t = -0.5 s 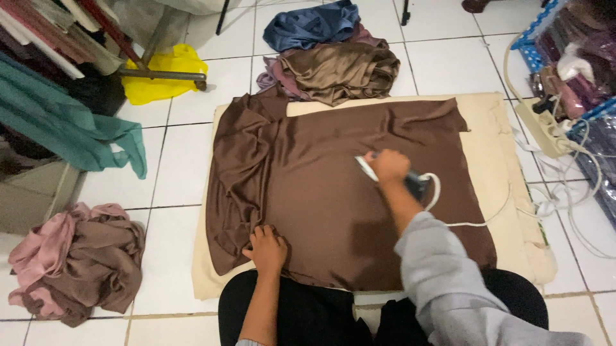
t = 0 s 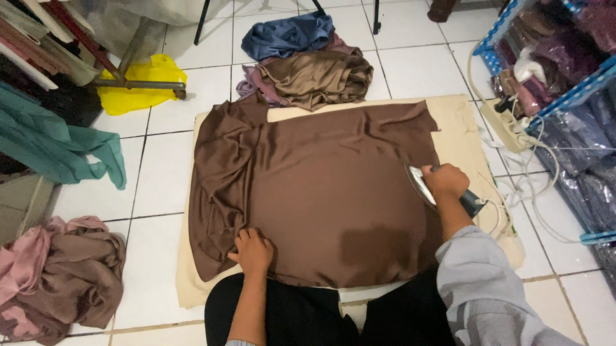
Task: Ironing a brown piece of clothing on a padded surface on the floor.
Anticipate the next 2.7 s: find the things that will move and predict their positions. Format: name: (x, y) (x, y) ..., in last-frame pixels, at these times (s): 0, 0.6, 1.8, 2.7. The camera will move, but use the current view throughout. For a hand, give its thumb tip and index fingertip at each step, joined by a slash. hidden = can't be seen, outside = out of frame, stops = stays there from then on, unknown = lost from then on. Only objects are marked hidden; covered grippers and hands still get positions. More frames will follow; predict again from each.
dark grey and white corded iron: (446, 190) (334, 222) (430, 192) (397, 219)
right hand: (431, 166)/(441, 178) (306, 217)/(320, 223) (407, 177)/(427, 183) (374, 214)/(390, 220)

